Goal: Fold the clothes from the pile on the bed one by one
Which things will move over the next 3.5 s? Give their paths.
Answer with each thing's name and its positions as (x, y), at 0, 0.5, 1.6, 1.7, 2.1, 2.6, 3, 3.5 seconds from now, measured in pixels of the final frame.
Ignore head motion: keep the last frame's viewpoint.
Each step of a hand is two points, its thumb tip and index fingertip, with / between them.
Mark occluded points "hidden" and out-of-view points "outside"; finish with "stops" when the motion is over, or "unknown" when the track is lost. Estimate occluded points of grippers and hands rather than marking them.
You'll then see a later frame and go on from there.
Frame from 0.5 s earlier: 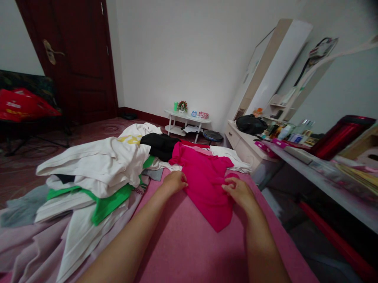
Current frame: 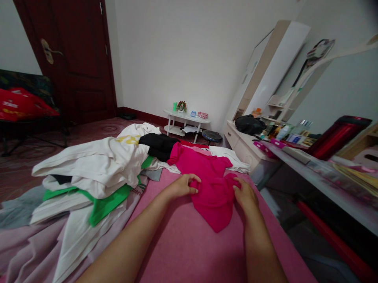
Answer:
magenta T-shirt: (207, 179) (193, 171) (196, 169) (195, 172) (201, 204) (195, 231) (197, 215) (202, 202)
left hand: (198, 190)/(200, 180) (168, 165)/(165, 157) (177, 184)/(182, 182) (173, 185)/(177, 185) (151, 239)/(160, 249) outside (190, 188)/(189, 177) (184, 181)/(186, 171)
right hand: (235, 186)/(232, 178) (217, 188)/(215, 172) (221, 192)/(219, 187) (223, 196)/(222, 191) (245, 233)/(246, 230) outside (224, 210)/(222, 195) (229, 174)/(234, 164)

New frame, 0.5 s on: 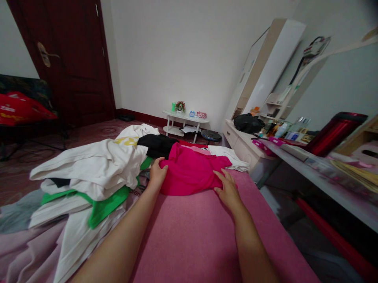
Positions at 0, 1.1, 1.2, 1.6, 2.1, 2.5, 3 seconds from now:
magenta T-shirt: (192, 171) (195, 169) (195, 172) (199, 204) (194, 231) (197, 215) (202, 202)
left hand: (166, 165)/(164, 157) (177, 185)/(182, 182) (172, 186)/(177, 185) (150, 239)/(159, 250) outside (189, 188)/(189, 177) (184, 181)/(185, 171)
right hand: (217, 187)/(214, 171) (220, 191)/(219, 186) (222, 195)/(221, 190) (244, 232)/(245, 228) outside (224, 209)/(221, 194) (228, 173)/(233, 163)

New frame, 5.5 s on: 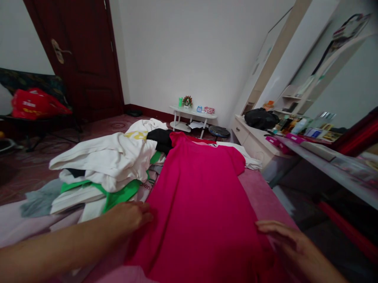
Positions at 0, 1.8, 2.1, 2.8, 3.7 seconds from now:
magenta T-shirt: (201, 203) hidden (203, 205) (207, 192) (201, 191)

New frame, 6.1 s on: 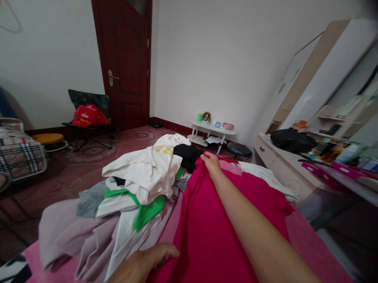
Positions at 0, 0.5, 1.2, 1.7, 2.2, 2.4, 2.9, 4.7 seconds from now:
magenta T-shirt: (224, 219) (234, 230) (246, 229) (243, 226) (242, 223) (241, 221) (240, 240) (245, 229)
right hand: (201, 155)/(203, 153) (240, 169)/(241, 169) (233, 187)/(230, 179) (251, 189)/(253, 184) unknown

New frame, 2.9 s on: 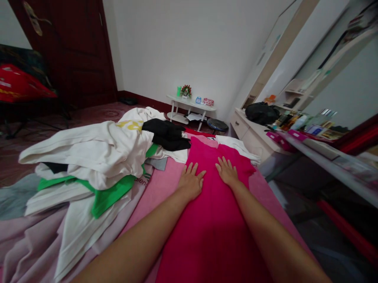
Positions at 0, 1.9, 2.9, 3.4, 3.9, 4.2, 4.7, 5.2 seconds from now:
magenta T-shirt: (213, 200) (216, 192) (209, 208) (207, 203) (204, 198) (204, 191) (204, 188) (201, 204)
left hand: (203, 179)/(206, 171) (213, 190)/(219, 190) (210, 167)/(207, 157) (210, 151)/(210, 153) (200, 154)/(200, 153) (204, 149)/(199, 145) (200, 149)/(206, 143) (186, 168)/(195, 160)
right hand: (217, 165)/(219, 159) (254, 158)/(252, 161) outside/(213, 266) unknown

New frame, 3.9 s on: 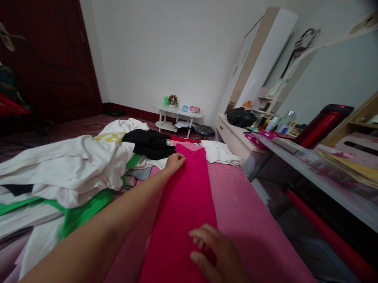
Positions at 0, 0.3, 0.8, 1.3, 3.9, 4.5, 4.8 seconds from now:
magenta T-shirt: (187, 203) (187, 196) (187, 193) (184, 210) (193, 183) (190, 173) (191, 173)
left hand: (184, 160)/(184, 159) (187, 154)/(183, 151) (184, 155)/(189, 149) (170, 175)/(179, 166) (187, 148)/(185, 144) (164, 180)/(169, 182) (174, 180)/(178, 171)
right hand: (190, 260)/(186, 240) (177, 251)/(176, 223) (180, 247)/(177, 223) (210, 216)/(202, 213) (211, 150)/(213, 148) (215, 192)/(209, 185) (212, 192)/(208, 181)

